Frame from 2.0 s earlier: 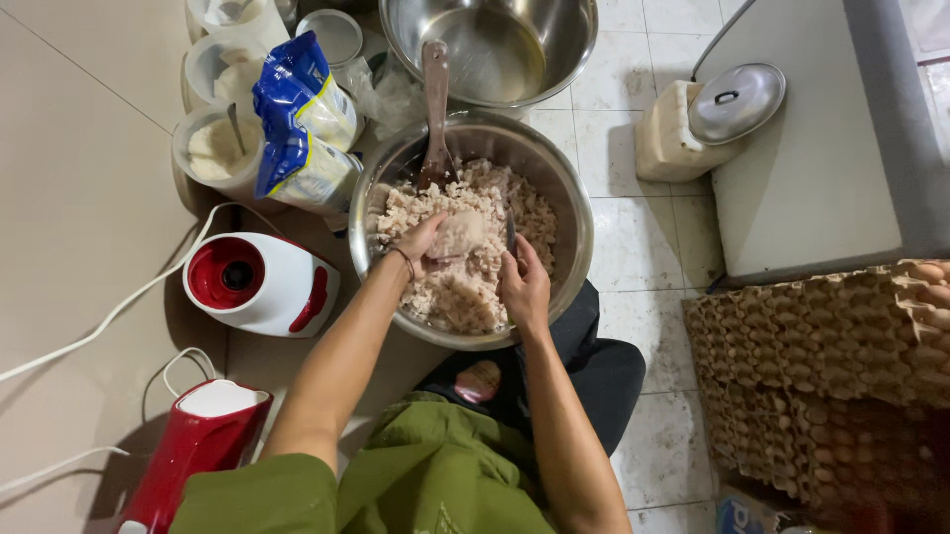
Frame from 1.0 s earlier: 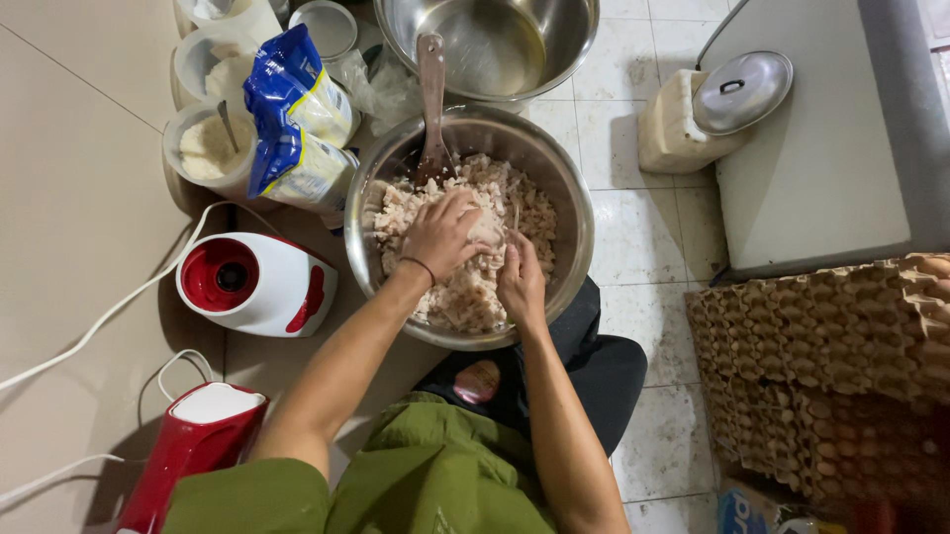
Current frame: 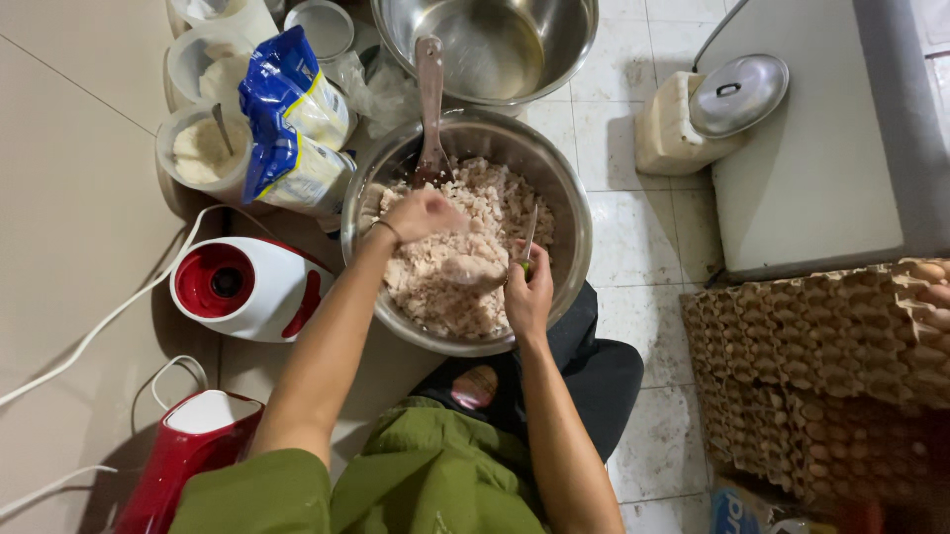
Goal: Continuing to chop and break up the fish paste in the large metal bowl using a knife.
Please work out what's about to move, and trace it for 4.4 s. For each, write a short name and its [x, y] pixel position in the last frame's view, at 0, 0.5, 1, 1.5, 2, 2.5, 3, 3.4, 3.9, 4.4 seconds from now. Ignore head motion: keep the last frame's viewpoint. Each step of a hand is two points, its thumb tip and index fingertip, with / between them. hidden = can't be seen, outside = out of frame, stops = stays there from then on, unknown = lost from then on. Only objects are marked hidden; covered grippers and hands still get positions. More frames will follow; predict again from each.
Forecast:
small knife with green handle: [528, 246] [497, 253] [495, 249] [501, 251] [537, 243] [526, 235] [511, 232] [509, 216] [511, 224] [515, 235]
brown wooden spatula: [430, 116] [485, 145] [482, 229] [490, 239] [490, 239] [490, 239] [470, 240] [471, 234] [496, 230] [496, 230]
large block of fish paste: [469, 270] [469, 270] [469, 270] [469, 270] [451, 263] [453, 241] [438, 205] [437, 204] [457, 220] [471, 213]
left hand: [460, 227]/[453, 215] [448, 176]/[454, 165] [456, 230]/[459, 229] [470, 225]/[481, 222] [470, 276]/[468, 247] [459, 260]/[455, 238] [446, 226]/[431, 191] [447, 229]/[438, 196] [463, 240]/[458, 214] [470, 239]/[462, 215]
right hand: [515, 270]/[516, 244] [495, 277]/[491, 250] [495, 277]/[488, 252] [497, 272]/[491, 247] [523, 269]/[520, 245] [514, 255]/[510, 243] [528, 246]/[523, 229] [531, 230]/[522, 221] [511, 250]/[514, 237] [511, 261]/[516, 254]

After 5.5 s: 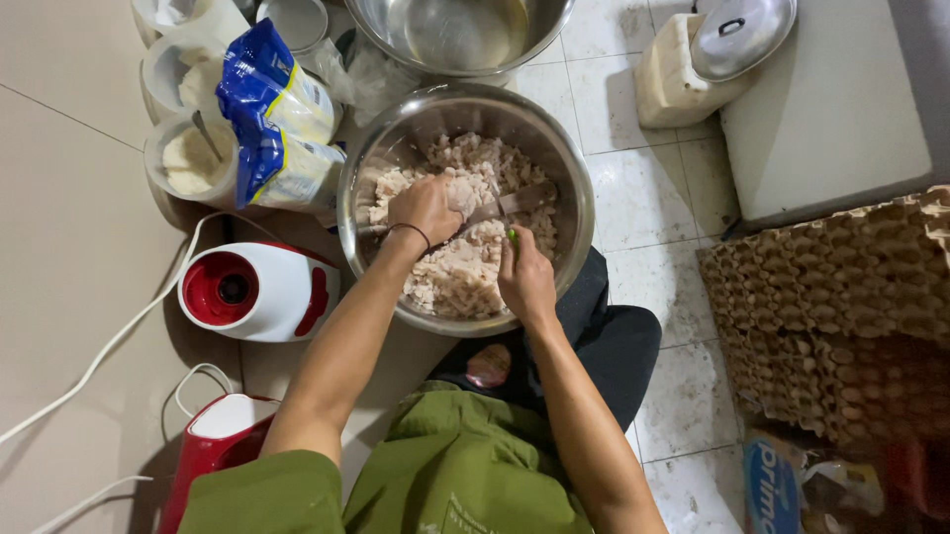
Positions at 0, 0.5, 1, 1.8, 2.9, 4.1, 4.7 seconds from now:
small knife with green handle: [503, 218] [492, 224] [487, 227] [476, 218] [472, 220] [462, 212] [463, 214]
left hand: [451, 213]/[451, 185] [452, 224]/[454, 200] [459, 224]/[450, 207] [461, 225]/[447, 211] [455, 222]/[443, 204] [453, 224]/[444, 214] [456, 222]/[443, 213]
right hand: [508, 242]/[508, 230] [496, 249]/[498, 238] [494, 257]/[491, 221] [485, 252]/[489, 224] [483, 260]/[484, 253] [467, 238]/[477, 248] [468, 239]/[476, 246]

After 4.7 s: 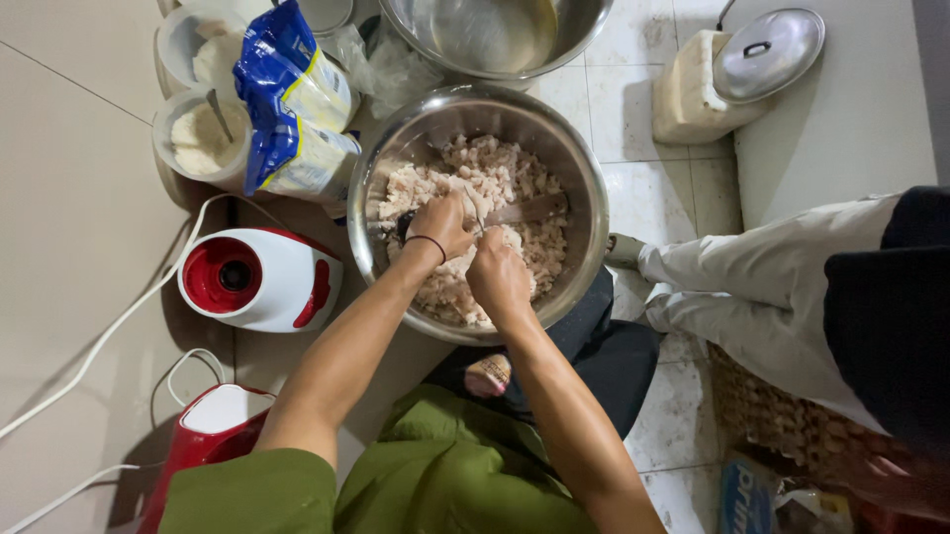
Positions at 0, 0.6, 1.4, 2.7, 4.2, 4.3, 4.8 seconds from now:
small knife with green handle: [478, 220] [480, 229] [481, 236] [474, 234] [473, 242] [477, 245] [505, 266]
large block of fish paste: [463, 205] [465, 205] [456, 216] [457, 213] [450, 202] [451, 203] [440, 228]
left hand: [470, 227]/[457, 216] [462, 233]/[460, 216] [470, 235]/[449, 229] [474, 234]/[456, 228] [458, 239]/[450, 223] [459, 239]/[454, 223] [460, 255]/[435, 213]
right hand: [481, 245]/[488, 253] [481, 255]/[487, 258] [482, 279]/[502, 278] [479, 261]/[487, 265] [471, 282]/[500, 257] [472, 286]/[498, 263] [513, 285]/[520, 294]

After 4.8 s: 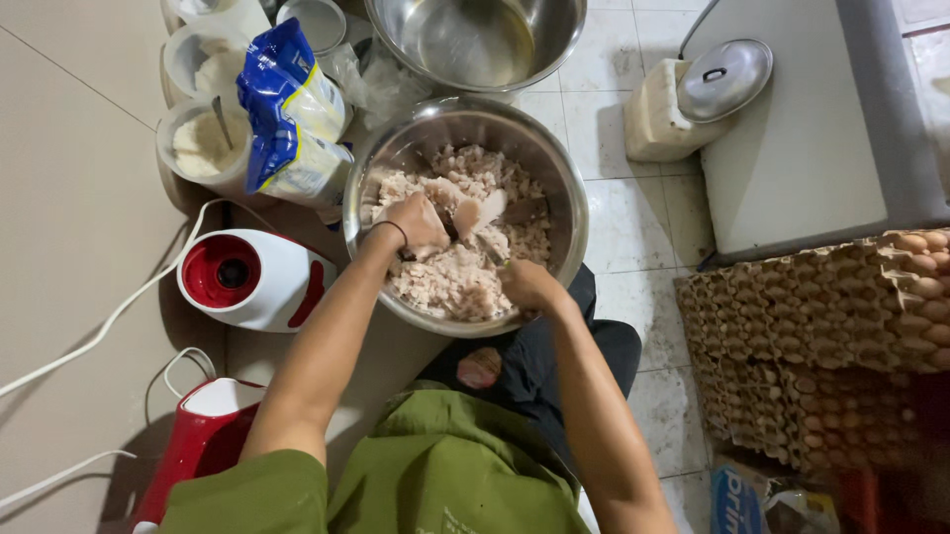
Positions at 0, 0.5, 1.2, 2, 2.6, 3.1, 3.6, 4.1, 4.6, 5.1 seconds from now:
small knife with green handle: [493, 260] [517, 219] [546, 210] [537, 223] [505, 255] [504, 246] [508, 261] [505, 230] stops
slice of fish paste: [491, 206] [491, 206] [491, 206] [500, 189] [465, 218] [462, 218] [460, 223] [485, 231] [469, 256] [469, 256]
slice of fish paste: [466, 217] [473, 208] [454, 245] [486, 238] [486, 238] [486, 238] [486, 238] hidden hidden hidden
left hand: [450, 246]/[426, 210] [487, 236]/[465, 186] [476, 235]/[477, 220] [509, 196]/[499, 186] [463, 196]/[468, 218] [463, 198]/[491, 206] [468, 219]/[465, 215] [481, 250]/[479, 235] [459, 205]/[457, 195] [481, 200]/[485, 200]
right hand: [501, 277]/[507, 287] [515, 240]/[503, 232] [533, 228]/[523, 217] [538, 229]/[529, 213] [500, 241]/[500, 209] [502, 243]/[498, 218] [510, 240]/[508, 209] stops

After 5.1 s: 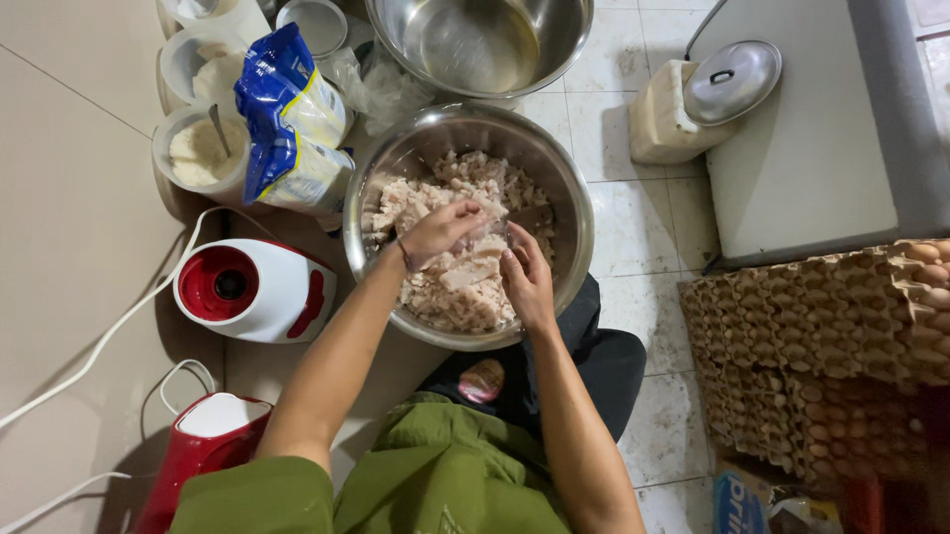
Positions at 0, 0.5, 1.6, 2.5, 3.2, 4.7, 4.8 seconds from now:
small knife with green handle: [509, 240] [499, 242] [502, 252] [487, 251] stops
left hand: [484, 214]/[488, 214] [490, 223]/[494, 231] [490, 238]/[500, 239] [485, 237]/[489, 241] [489, 241]/[492, 242] [491, 221]/[492, 235] [493, 224]/[493, 237]

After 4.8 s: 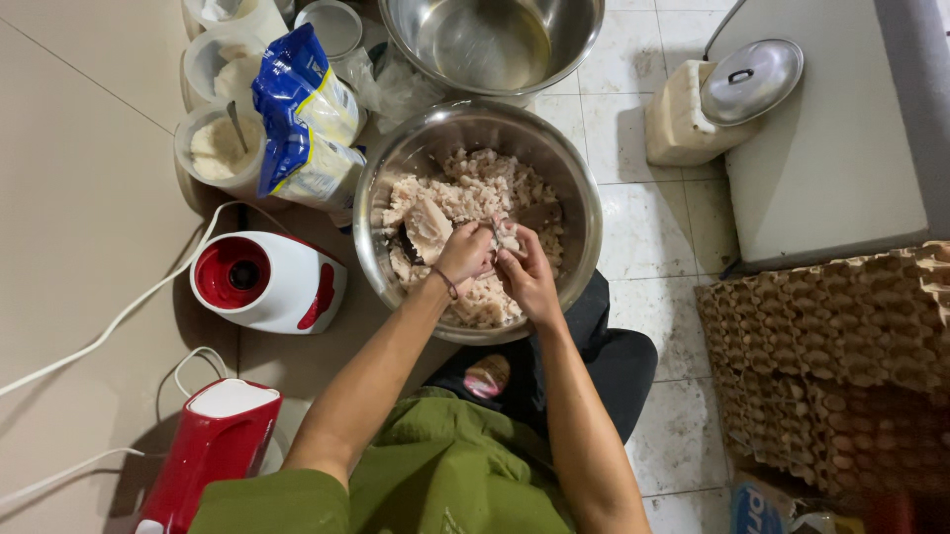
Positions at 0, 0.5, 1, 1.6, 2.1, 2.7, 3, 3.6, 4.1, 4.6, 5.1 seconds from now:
left hand: [498, 218]/[498, 232] [482, 214]/[485, 225] [490, 214]/[493, 235] [493, 216]/[503, 238] [495, 232]/[499, 227] [482, 226]/[484, 229] [479, 215]/[486, 237] [488, 223]/[493, 241] [492, 223]/[497, 239] [489, 227]/[498, 237] [487, 238]/[497, 238]
right hand: [503, 252]/[505, 223] [515, 243]/[527, 230] [496, 256]/[504, 215] [495, 258]/[503, 221] [511, 249]/[516, 235] [505, 247]/[515, 241] [502, 253]/[509, 217] [501, 255]/[502, 228] stops

